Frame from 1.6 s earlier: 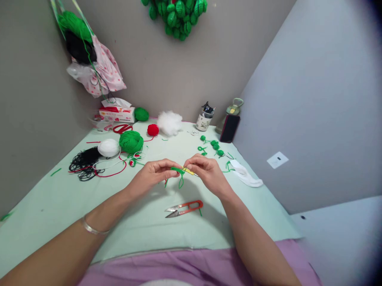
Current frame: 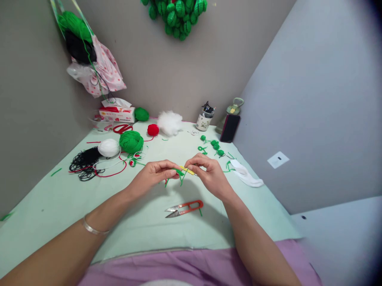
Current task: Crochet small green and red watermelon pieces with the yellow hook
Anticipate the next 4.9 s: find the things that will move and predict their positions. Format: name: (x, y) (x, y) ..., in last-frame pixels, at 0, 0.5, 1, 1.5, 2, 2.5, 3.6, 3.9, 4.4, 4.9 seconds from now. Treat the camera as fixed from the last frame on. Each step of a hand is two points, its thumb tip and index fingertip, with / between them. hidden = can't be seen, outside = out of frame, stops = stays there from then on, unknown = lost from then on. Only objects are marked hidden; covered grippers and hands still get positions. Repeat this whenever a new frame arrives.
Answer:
needle threaded with green yarn: (184, 168) (183, 168) (180, 167) (176, 167) (175, 170) (205, 151) (185, 170) (184, 170) (183, 172) (179, 168)
left hand: (177, 171)/(182, 170) (177, 171)/(181, 170) (179, 172)/(178, 171) (177, 170)/(174, 168) (180, 171)/(176, 168) (180, 181)/(177, 174) (179, 175)/(177, 168) (178, 176)/(177, 168) (180, 177)/(179, 171) (178, 173)/(177, 169)
right hand: (189, 165)/(185, 170) (187, 166)/(184, 170) (184, 167)/(179, 166) (176, 175)/(174, 172) (178, 176)/(173, 175) (213, 147)/(212, 151) (191, 168)/(185, 171) (191, 168)/(185, 172) (188, 171)/(183, 174) (185, 169)/(178, 171)

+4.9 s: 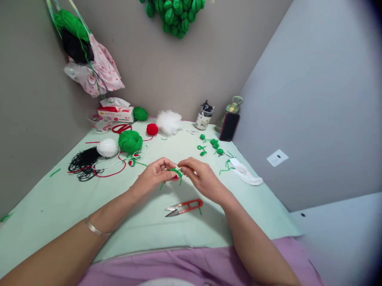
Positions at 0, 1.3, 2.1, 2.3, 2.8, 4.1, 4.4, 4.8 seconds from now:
needle threaded with green yarn: (178, 167) (204, 150) (210, 147) (187, 165) (185, 167) (174, 170) (175, 172) (176, 171)
right hand: (184, 168)/(177, 170) (208, 146)/(208, 152) (218, 146)/(217, 144) (192, 164)/(188, 167) (192, 164)/(187, 168) (181, 173)/(172, 173) (180, 173)/(174, 176) (183, 175)/(175, 178)

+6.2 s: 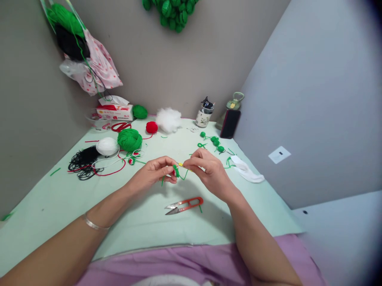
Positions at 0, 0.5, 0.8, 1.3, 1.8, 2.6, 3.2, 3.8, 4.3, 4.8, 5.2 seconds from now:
needle threaded with green yarn: (182, 166) (181, 166) (182, 166) (180, 167) (176, 164) (242, 136) (184, 165) (182, 166) (177, 165) (202, 157) (220, 140)
right hand: (189, 164)/(183, 168) (188, 164)/(183, 168) (188, 165)/(183, 169) (186, 166)/(181, 169) (183, 169)/(175, 166) (246, 136)/(239, 138) (190, 164)/(185, 168) (188, 165)/(184, 169) (181, 170)/(175, 166) (208, 153)/(205, 157) (228, 142)/(225, 144)

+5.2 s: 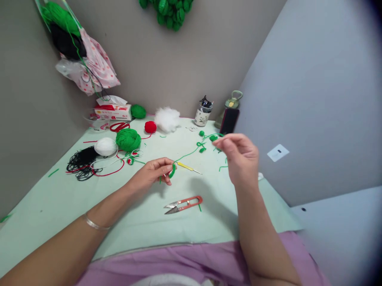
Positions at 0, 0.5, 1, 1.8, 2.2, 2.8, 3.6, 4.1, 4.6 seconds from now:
small crocheted watermelon slice: (171, 171) (172, 170) (174, 174) (171, 176) (171, 174) (167, 166) (173, 166) (168, 162) (168, 162)
needle threaded with green yarn: (220, 138) (182, 164) (180, 166) (181, 166) (258, 135) (190, 159) (181, 163) stops
left hand: (175, 166)/(175, 169) (175, 165)/(176, 168) (176, 168)/(178, 171) (178, 171)/(176, 175) (175, 170)/(172, 172) (172, 161)/(170, 161) (178, 168)/(178, 167) (172, 164)/(174, 161) (173, 164)/(174, 162)
right hand: (227, 140)/(225, 142) (189, 164)/(184, 167) (184, 166)/(180, 170) (184, 170)/(180, 171) (256, 134)/(253, 137) (194, 160)/(190, 162) (183, 164)/(181, 163) (186, 165)/(181, 167) (187, 165)/(182, 169)

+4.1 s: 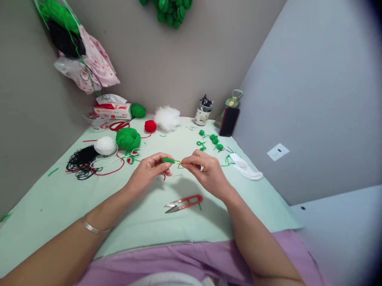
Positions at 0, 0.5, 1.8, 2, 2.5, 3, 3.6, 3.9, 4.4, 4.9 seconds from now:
small crocheted watermelon slice: (168, 161) (168, 161) (170, 164) (170, 165) (169, 170) (175, 180) (177, 179) (168, 162) (158, 155) (164, 160)
orange thread snips: (184, 203) (184, 203) (184, 203) (184, 203) (184, 203) (184, 203) (184, 203) (184, 203) (181, 205) (187, 168)
needle threaded with green yarn: (179, 163) (180, 163) (177, 165) (177, 166) (173, 167) (192, 155) (206, 142) (194, 150) (171, 169) (171, 169)
left hand: (172, 163)/(173, 160) (173, 164)/(173, 161) (175, 165)/(175, 164) (176, 167)/(174, 167) (173, 173)/(174, 175) (179, 186)/(179, 188) (181, 182)/(182, 183) (170, 162)/(172, 163) (162, 153)/(162, 148) (169, 161)/(170, 155)
right hand: (186, 164)/(181, 166) (186, 164)/(182, 168) (178, 166)/(178, 168) (177, 169)/(175, 165) (175, 169)/(172, 172) (188, 153)/(189, 160) (207, 142)/(206, 145) (194, 155)/(191, 154) (180, 203)/(178, 196) (181, 166)/(185, 175)

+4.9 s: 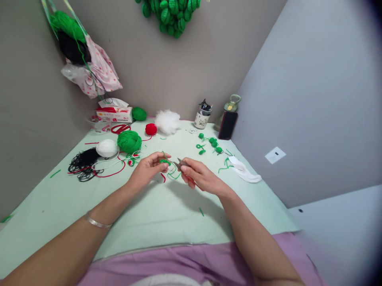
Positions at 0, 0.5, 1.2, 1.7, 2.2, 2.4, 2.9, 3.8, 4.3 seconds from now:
small crocheted watermelon slice: (165, 162) (168, 167) (169, 169) (168, 167) (167, 169) (165, 171) (164, 170) (152, 165) (146, 161)
orange thread snips: (187, 170) (182, 173) (181, 174) (180, 173) (179, 176) (178, 177) (185, 184) (178, 202) (178, 202)
left hand: (170, 164)/(170, 157) (172, 170)/(175, 162) (175, 172)/(177, 165) (173, 171)/(174, 162) (173, 174)/(174, 164) (172, 175)/(175, 164) (169, 173)/(172, 161) (162, 167)/(164, 162) (168, 173)/(171, 168)
right hand: (181, 168)/(185, 177) (174, 175)/(181, 181) (174, 173)/(177, 184) (174, 171)/(176, 181) (170, 174)/(174, 185) (169, 175)/(174, 185) (175, 170)/(175, 182) (173, 172)/(172, 174) (176, 173)/(173, 175)

